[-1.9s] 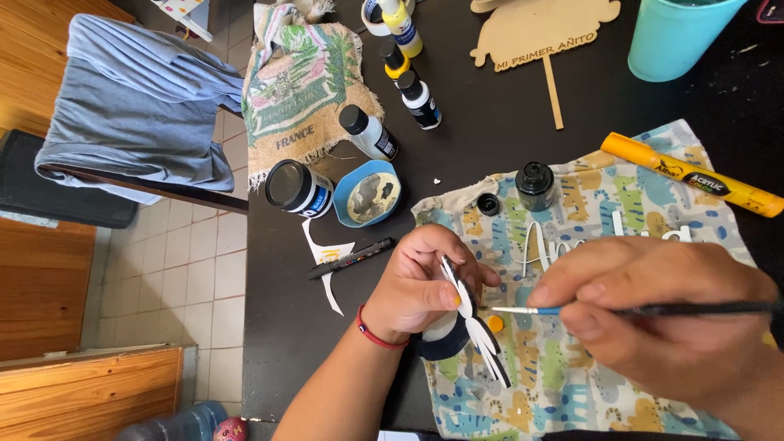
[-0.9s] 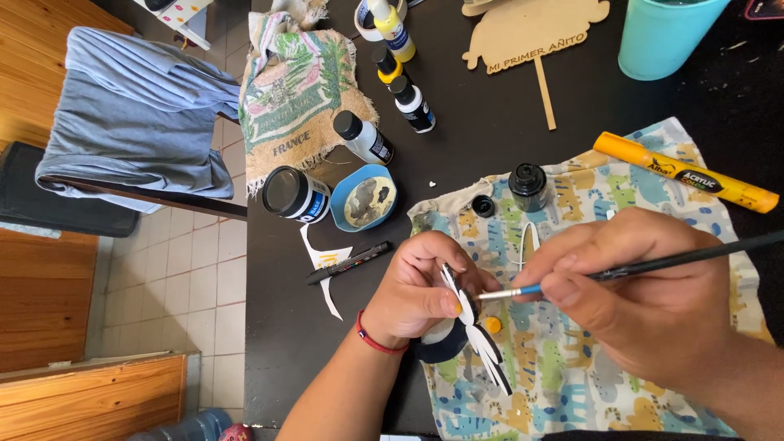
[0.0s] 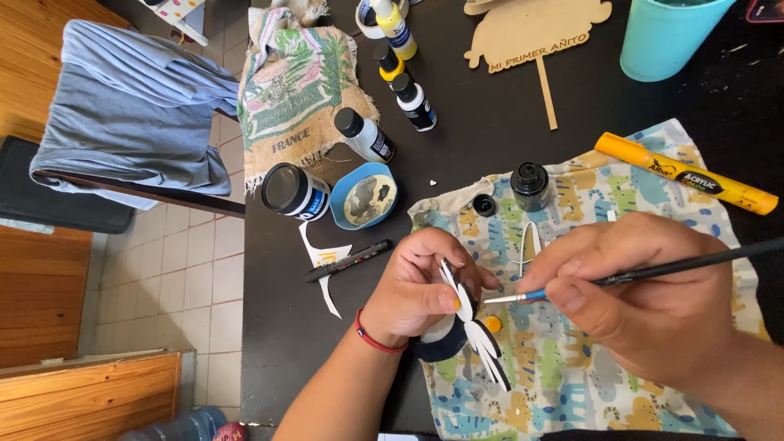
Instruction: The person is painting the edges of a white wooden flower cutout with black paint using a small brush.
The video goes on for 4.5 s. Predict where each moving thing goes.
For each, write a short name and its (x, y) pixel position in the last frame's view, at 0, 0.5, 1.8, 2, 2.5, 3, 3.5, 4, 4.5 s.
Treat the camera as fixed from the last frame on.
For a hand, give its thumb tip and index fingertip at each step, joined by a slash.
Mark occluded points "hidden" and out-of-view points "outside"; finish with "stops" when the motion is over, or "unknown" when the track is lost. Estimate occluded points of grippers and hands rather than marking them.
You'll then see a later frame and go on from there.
white wooden flower cutout: (472, 320) (483, 285) (476, 284) (475, 288) (481, 288) stops
small black and blue paintbrush: (639, 273) (689, 234) (679, 243) (670, 218) (638, 194) (643, 197) (650, 219) (663, 259) (651, 289)
left hand: (457, 300)/(458, 264) (474, 280)/(468, 247) (470, 291)/(465, 274) (473, 296)/(467, 283) (478, 295)/(475, 282) stops
right hand: (555, 289)/(576, 275) (655, 219)/(672, 224) (617, 250)/(623, 222) (649, 248)/(622, 227) (567, 253)/(569, 236) (575, 245)/(581, 233) (570, 261)/(576, 248) (562, 284)/(569, 269) (550, 299)/(560, 283)

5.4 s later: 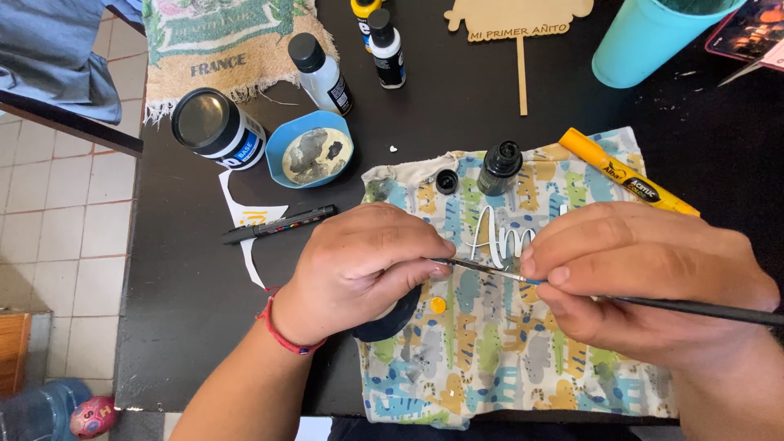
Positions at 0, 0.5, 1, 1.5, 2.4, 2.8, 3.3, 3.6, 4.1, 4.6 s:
small black and blue paintbrush: (643, 301) (645, 305) (646, 317) (653, 310) (655, 277) (656, 286) (656, 297) (663, 303) (664, 303) (676, 269)
left hand: (446, 269)/(450, 254) (444, 269)/(448, 255) (445, 271)/(449, 256) (446, 270)/(446, 254) (446, 274)/(446, 257) (443, 271)/(443, 255) (442, 273)/(441, 254) (441, 274)/(440, 255) (440, 272)/(440, 256) (437, 277)/(433, 250)
right hand: (532, 295)/(546, 282) (546, 313)/(538, 285) (518, 308)/(528, 285) (551, 299)/(572, 289) (558, 279)/(575, 258) (557, 278)/(585, 269) (543, 291)/(573, 279) (558, 295)/(595, 279) (558, 300)/(590, 278) (636, 283)/(642, 260)

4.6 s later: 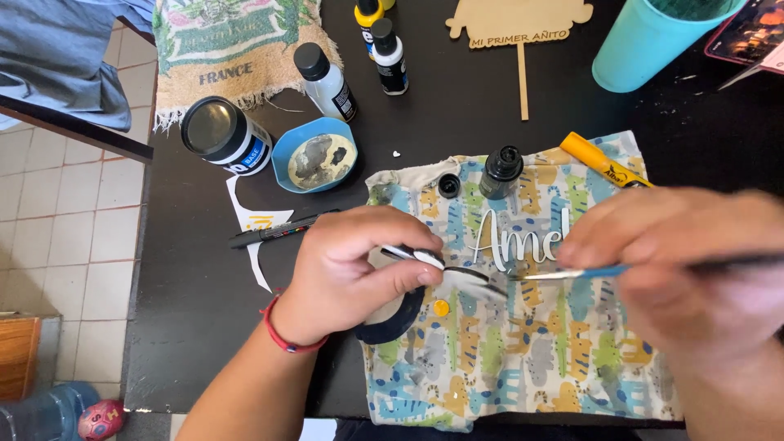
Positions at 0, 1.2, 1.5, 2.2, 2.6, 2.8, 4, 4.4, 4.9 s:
white wooden flower cutout: (446, 268) (449, 281) (451, 282) (450, 273) (462, 282) (450, 283) (402, 330) (409, 328) (415, 326)
small black and blue paintbrush: (668, 266) (638, 219) (641, 218) (679, 201) (640, 268) (635, 220) (566, 307) (573, 312) (583, 315)
left hand: (438, 276)/(433, 250) (435, 279)/(433, 240) (439, 279)/(437, 243) (452, 285)/(449, 244) (449, 280)/(457, 262) (447, 289)/(455, 267) (390, 318)/(410, 250) (399, 314)/(413, 252) (405, 313)/(415, 253)
right hand: (630, 280)/(635, 257) (573, 239)/(566, 233) (579, 237)/(570, 228) (662, 200)/(640, 200) (595, 270)/(574, 258) (633, 220)/(597, 220) (510, 324)/(495, 298) (510, 323)/(492, 296) (531, 328)/(509, 293)

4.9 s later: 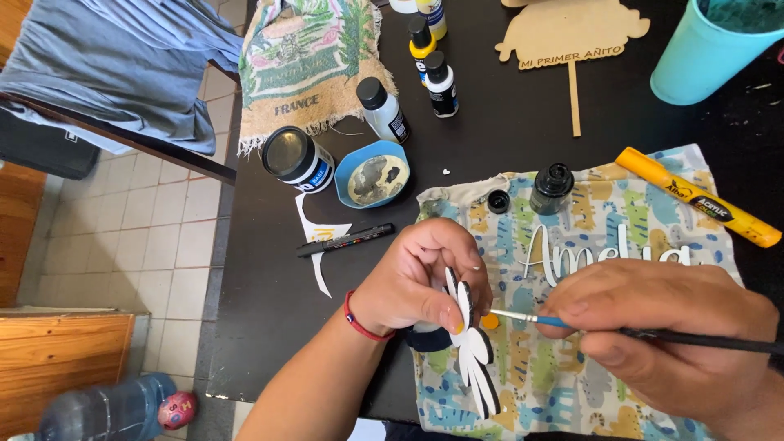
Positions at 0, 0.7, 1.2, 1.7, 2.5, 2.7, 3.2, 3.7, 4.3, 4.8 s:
white wooden flower cutout: (469, 336) (478, 335) (479, 333) (481, 332) (484, 332) (485, 337) (486, 338) (490, 342) (495, 347) (498, 349)
small black and blue paintbrush: (643, 333) (652, 338) (633, 378) (632, 391) (643, 367) (644, 361) (643, 381) (655, 357) (662, 348) (665, 350)
left hand: (460, 323)/(470, 267) (468, 326)/(478, 271) (468, 323)/(474, 268) (471, 322)/(475, 269) (474, 323)/(477, 269) (477, 329)/(482, 274) (477, 330)/(482, 274) (482, 334)/(487, 278) (486, 340)/(493, 285) (490, 342)/(502, 279)
right hand: (587, 343)/(564, 308) (584, 346)/(560, 310) (565, 385)/(565, 340) (559, 388)/(557, 349) (580, 368)/(563, 332) (574, 358)/(563, 322) (571, 379)/(556, 341) (584, 353)/(575, 324) (599, 349)/(576, 321) (598, 350)/(579, 321)

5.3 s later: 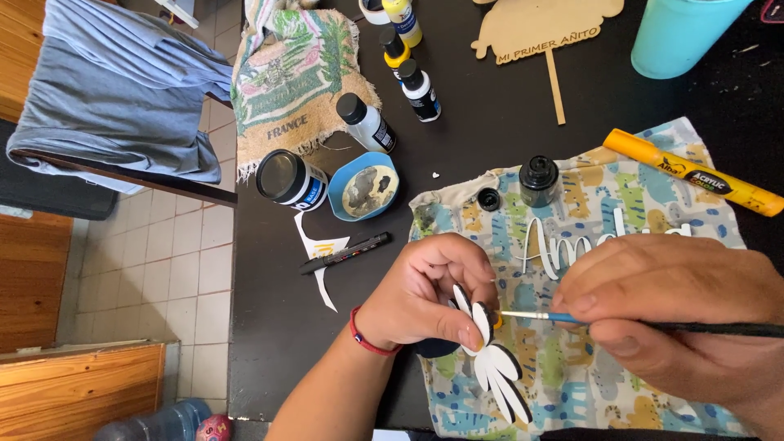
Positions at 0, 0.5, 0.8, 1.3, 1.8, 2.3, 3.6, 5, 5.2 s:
white wooden flower cutout: (486, 348) (489, 341) (475, 284) (479, 285) (484, 291) (492, 271) (428, 258) (436, 250) (442, 254)
small black and blue paintbrush: (649, 325) (686, 283) (708, 285) (558, 315) (609, 316) (654, 282) outside (765, 173) (690, 277)
left hand: (476, 341)/(484, 279) (479, 335)/(481, 274) (472, 299)/(462, 280) (465, 288)/(478, 282) (494, 297)/(468, 248) (493, 297)/(455, 214) (429, 262)/(398, 166) (427, 255)/(428, 180) (431, 265)/(434, 172)
right hand: (593, 331)/(568, 308) (669, 285)/(627, 261) (660, 278)/(643, 266) (502, 297)/(500, 280) (539, 304)/(533, 292) (560, 260)/(580, 231) (620, 153)/(632, 141) (704, 203)/(725, 156) (649, 310)/(669, 264)

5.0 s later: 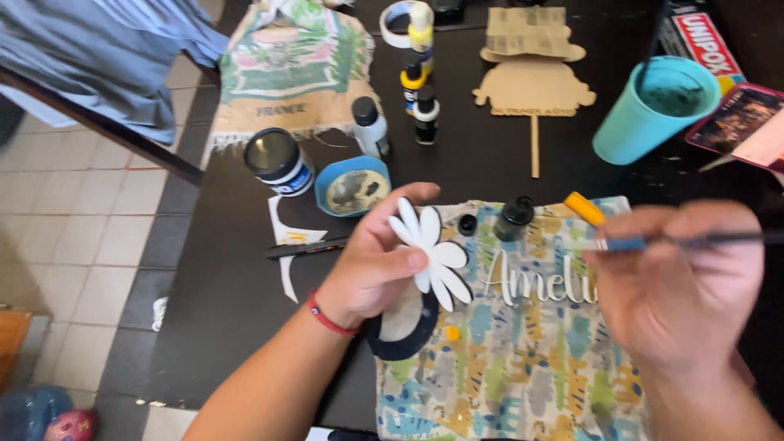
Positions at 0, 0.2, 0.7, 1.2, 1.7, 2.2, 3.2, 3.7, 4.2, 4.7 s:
white wooden flower cutout: (430, 255) (435, 260) (443, 283) (441, 288) (440, 292) (439, 292) (442, 297) stops
small black and blue paintbrush: (698, 240) (647, 303) (615, 345) (606, 346) (600, 348) (600, 347) (599, 349) (604, 352) stops
left hand: (425, 257)/(433, 193) (429, 266)/(438, 187) (445, 282)/(448, 199) (443, 289)/(445, 200) (441, 292)/(445, 201) (442, 292)/(443, 201) (442, 296)/(445, 203) stops
right hand: (658, 254)/(672, 224) (612, 326)/(635, 291) (547, 340)/(585, 320) (546, 345)/(572, 331) (536, 350)/(563, 332) (533, 345)/(563, 329) (533, 348)/(562, 331) (538, 353)/(563, 333) (551, 355)/(585, 333) (548, 352)/(582, 330)

